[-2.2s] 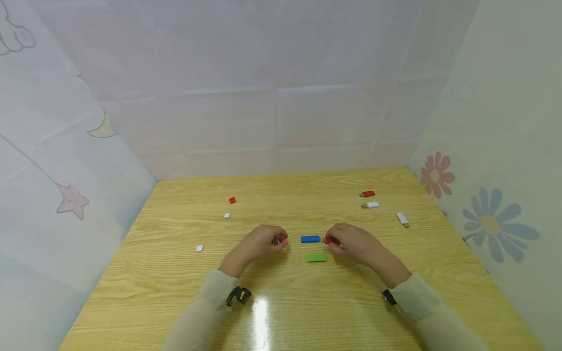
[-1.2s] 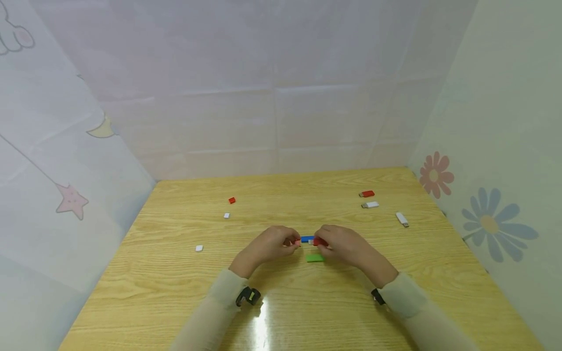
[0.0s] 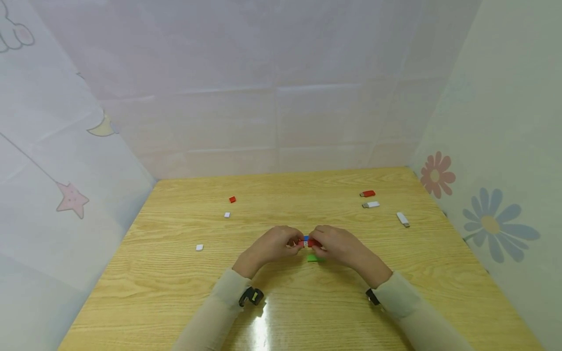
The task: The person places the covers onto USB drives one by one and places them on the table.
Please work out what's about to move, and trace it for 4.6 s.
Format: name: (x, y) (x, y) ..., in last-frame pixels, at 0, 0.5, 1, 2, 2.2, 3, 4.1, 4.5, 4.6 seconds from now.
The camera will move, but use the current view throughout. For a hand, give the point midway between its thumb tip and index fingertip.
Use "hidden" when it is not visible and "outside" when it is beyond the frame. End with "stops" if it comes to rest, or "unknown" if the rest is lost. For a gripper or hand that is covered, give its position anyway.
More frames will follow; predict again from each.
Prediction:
right hand: (318, 248) (317, 247) (316, 246) (315, 243) (315, 244) (323, 248) (325, 248) (330, 244) (333, 241)

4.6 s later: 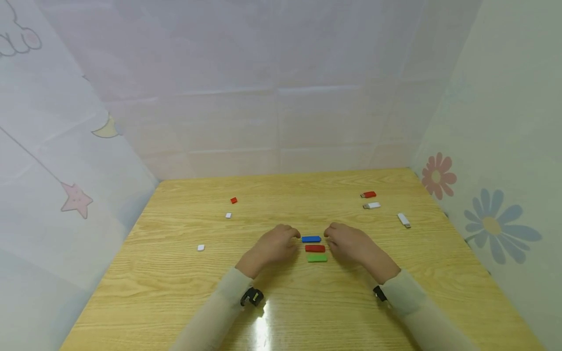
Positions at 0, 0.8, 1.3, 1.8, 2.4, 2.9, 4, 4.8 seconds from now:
left hand: (303, 243) (287, 243) (271, 242) (255, 242) (235, 244) (222, 246) (212, 247) (211, 249)
right hand: (333, 242) (357, 235) (368, 233) (379, 230) (393, 226) (398, 222) (407, 220) (410, 223)

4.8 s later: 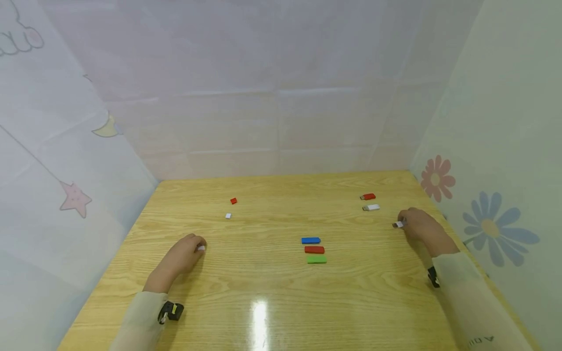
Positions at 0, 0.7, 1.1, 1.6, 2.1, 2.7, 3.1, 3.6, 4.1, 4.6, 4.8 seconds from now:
white USB cap: (201, 248) (206, 244) (212, 242) (222, 242) (230, 241) (243, 237) (256, 238) (271, 241) (287, 243) (295, 247) (297, 248)
white USB drive: (400, 224) (399, 223) (397, 223) (388, 225) (381, 230) (368, 234) (357, 238) (345, 242) (327, 245) (317, 247) (314, 248)
left hand: (210, 250) (214, 245) (220, 244) (232, 244) (238, 242) (250, 240) (263, 242) (278, 244) (295, 246) (304, 250) (305, 250)
right hand: (410, 226) (409, 227) (407, 228) (398, 231) (389, 235) (377, 238) (366, 242) (353, 246) (336, 249) (326, 251) (324, 253)

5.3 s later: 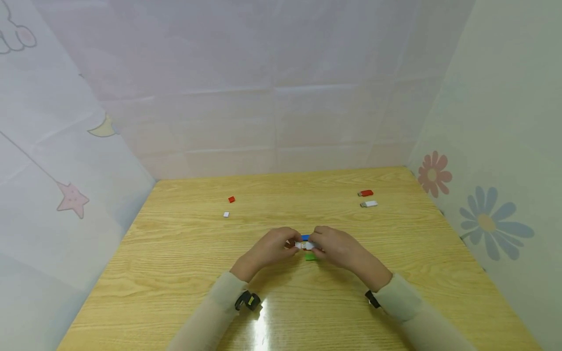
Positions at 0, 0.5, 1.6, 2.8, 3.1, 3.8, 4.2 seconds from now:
white USB cap: (299, 245) (301, 246) (302, 245) (302, 239) (303, 239) (302, 228) (303, 222)
white USB drive: (309, 246) (310, 246) (309, 245) (308, 240) (309, 239) (308, 228) (310, 222)
left hand: (306, 248) (308, 249) (309, 248) (310, 242) (310, 241) (311, 231) (311, 224)
right hand: (318, 250) (318, 250) (316, 249) (315, 243) (316, 243) (315, 231) (316, 225)

